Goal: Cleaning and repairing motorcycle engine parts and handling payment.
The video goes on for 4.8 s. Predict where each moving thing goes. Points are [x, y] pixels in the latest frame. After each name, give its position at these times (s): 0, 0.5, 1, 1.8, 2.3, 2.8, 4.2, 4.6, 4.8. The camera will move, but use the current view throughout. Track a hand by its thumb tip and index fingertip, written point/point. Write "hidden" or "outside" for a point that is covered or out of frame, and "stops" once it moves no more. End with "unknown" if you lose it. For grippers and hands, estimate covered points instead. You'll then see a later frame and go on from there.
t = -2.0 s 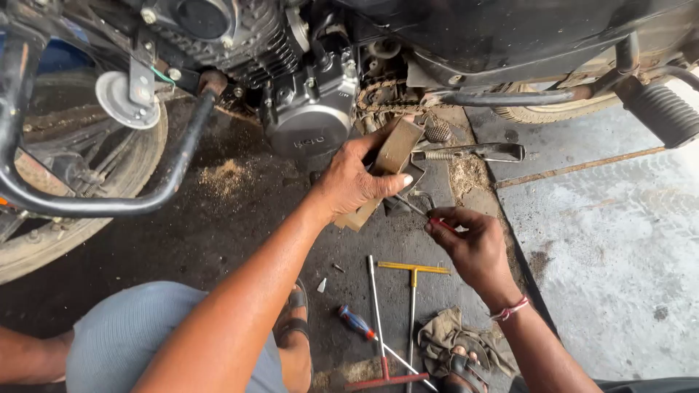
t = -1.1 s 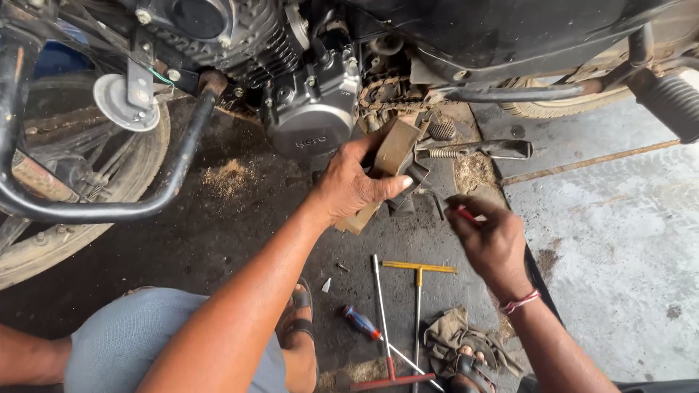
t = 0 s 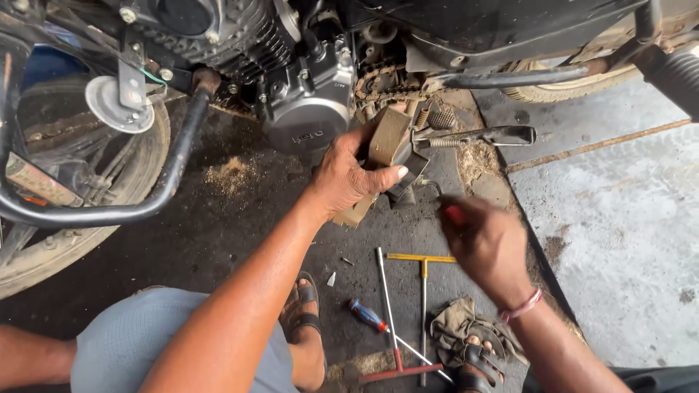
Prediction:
dirty metal sprocket cover: [389, 155] [388, 158] [394, 170] [393, 165] [374, 169] [363, 166] [393, 270] [397, 267] [392, 262]
red-handled screwdriver: [450, 210] [452, 204] [450, 207] [450, 219] [434, 220] [434, 215] [512, 255] [477, 282] [494, 255]
left hand: [402, 176]/[397, 129] [405, 178]/[401, 119] [412, 198]/[412, 119] [409, 188]/[403, 119] [374, 160]/[375, 136] [362, 162]/[353, 131] [375, 282]/[386, 228] [375, 272]/[384, 225] [377, 261]/[386, 216]
right hand: [441, 216]/[441, 201] [449, 211]/[446, 200] [448, 212]/[444, 202] [445, 224]/[441, 211] [437, 232]/[441, 219] [441, 227]/[446, 211] [545, 245]/[580, 228] [504, 271]/[534, 249] [522, 248]/[554, 226]

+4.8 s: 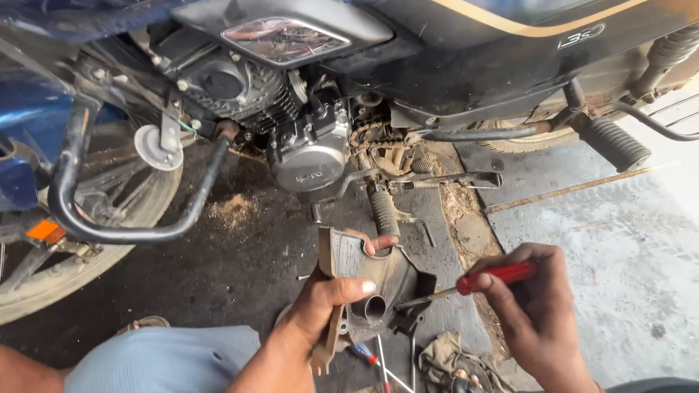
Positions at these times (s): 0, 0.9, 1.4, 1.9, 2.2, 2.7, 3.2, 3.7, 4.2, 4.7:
dirty metal sprocket cover: [376, 288] [377, 284] [376, 281] [382, 293] [374, 305] [366, 314] [362, 315] [357, 313] [364, 316] [364, 315]
red-handled screwdriver: [465, 286] [470, 290] [482, 277] [474, 275] [452, 289] [470, 280] [461, 288] [464, 297] [452, 307] [461, 293]
left hand: [362, 285]/[371, 250] [356, 285]/[370, 246] [357, 281]/[368, 245] [351, 275]/[376, 257] [358, 264]/[389, 268] [361, 263]/[386, 281] [368, 260]/[389, 280] [357, 258]/[389, 284] [366, 265]/[392, 286] [367, 272]/[404, 301]
right hand: [488, 280]/[512, 260] [464, 292]/[502, 266] [481, 278]/[526, 256] [484, 274]/[524, 252] [455, 295]/[490, 263] [482, 279]/[512, 255] [470, 288]/[508, 261] [473, 290]/[518, 266] [462, 297]/[504, 274] [465, 293]/[504, 272]

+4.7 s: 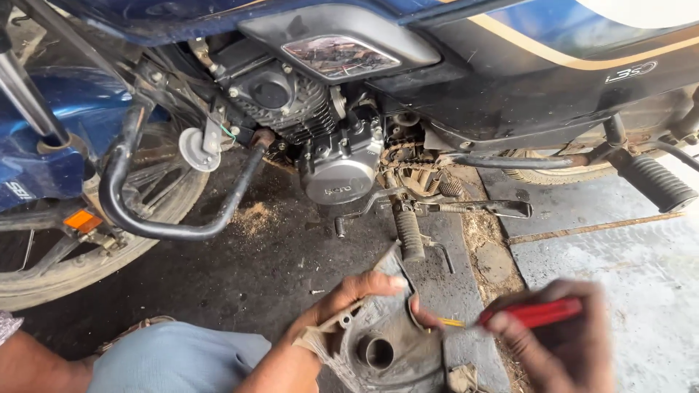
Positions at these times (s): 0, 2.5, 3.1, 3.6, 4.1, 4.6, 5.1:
dirty metal sprocket cover: [387, 332] [390, 318] [387, 313] [391, 305] [387, 305] [393, 313] [393, 314]
red-handled screwdriver: [489, 320] [444, 358] [458, 351] [453, 326] [451, 319] [496, 324] [506, 324]
left hand: [394, 289]/[428, 322] [388, 269]/[416, 289] [384, 262]/[412, 280] [383, 255]/[415, 278] [392, 264]/[417, 279] [391, 271]/[409, 279] [390, 267]/[405, 274]
right hand: [493, 321]/[537, 304] [456, 357]/[451, 355] [472, 345]/[468, 358] [489, 338]/[484, 346] [469, 348]/[459, 332] [505, 318]/[559, 325] [509, 319]/[563, 324]

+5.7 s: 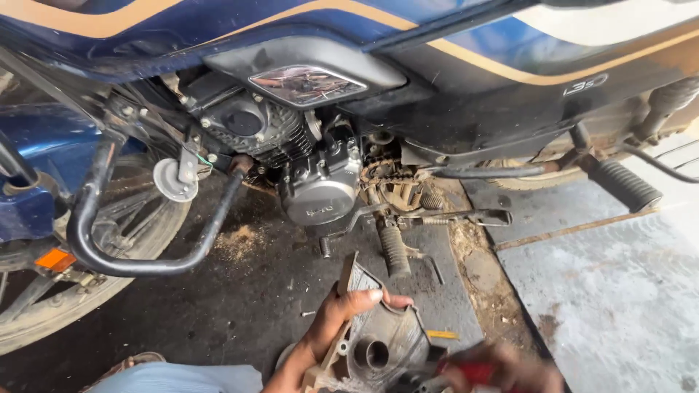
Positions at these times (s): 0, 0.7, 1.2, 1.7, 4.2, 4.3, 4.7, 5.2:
dirty metal sprocket cover: [376, 336] [379, 334] [360, 324] [368, 325] [375, 325] [382, 337] [382, 270] [414, 258]
red-handled screwdriver: [452, 371] [446, 375] [466, 337] [460, 340] hidden [445, 338] [524, 294] [519, 276]
left hand: [369, 288]/[389, 296] [366, 286]/[389, 295] [333, 265]/[370, 282] [354, 273]/[381, 289] [367, 280]/[386, 292] [370, 284]/[388, 295] [408, 264]/[393, 240] [421, 269]/[423, 243]
right hand: [481, 324]/[526, 325] [470, 333]/[475, 324] [493, 337]/[486, 334] [464, 367]/[464, 352] unknown

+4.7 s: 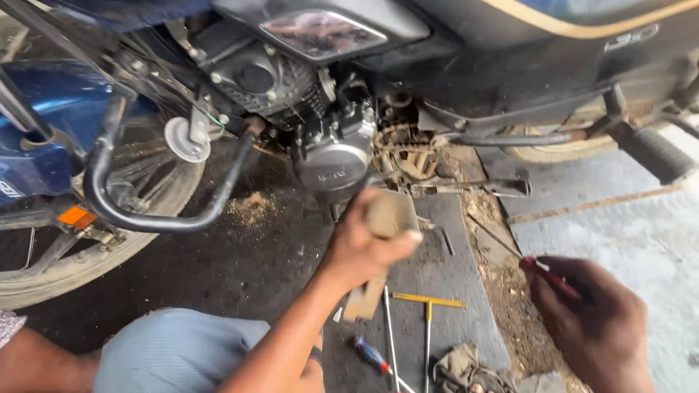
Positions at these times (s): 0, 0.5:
dirty metal sprocket cover: [384, 238] [416, 228]
red-handled screwdriver: [526, 263] [522, 246]
left hand: [411, 232]/[395, 209] [422, 239]/[426, 213]
right hand: [533, 281]/[539, 269] [524, 258]/[530, 253]

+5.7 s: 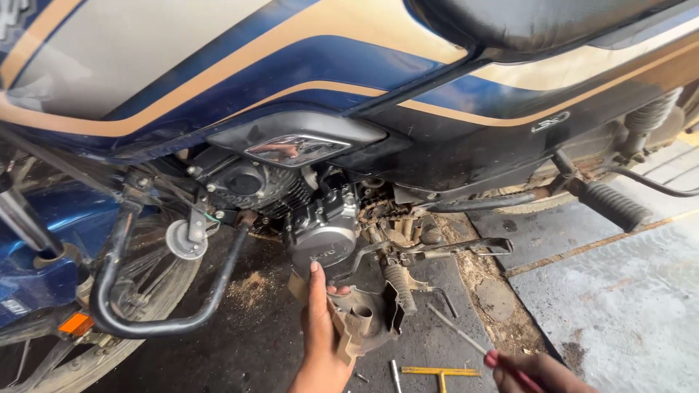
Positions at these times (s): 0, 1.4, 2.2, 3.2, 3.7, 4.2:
red-handled screwdriver: [489, 356] [427, 309] [416, 359] [439, 284] [434, 343] [435, 381]
left hand: [310, 268]/[330, 288] [352, 283]/[341, 284] [352, 285]/[343, 285] [353, 287]/[342, 285] [350, 278]/[349, 289] [340, 268]/[344, 283]
right hand: [498, 366]/[498, 364] [435, 329]/[429, 302] [426, 347]/[422, 361] [462, 293]/[446, 282] [439, 343]/[442, 339] [442, 385]/[453, 387]

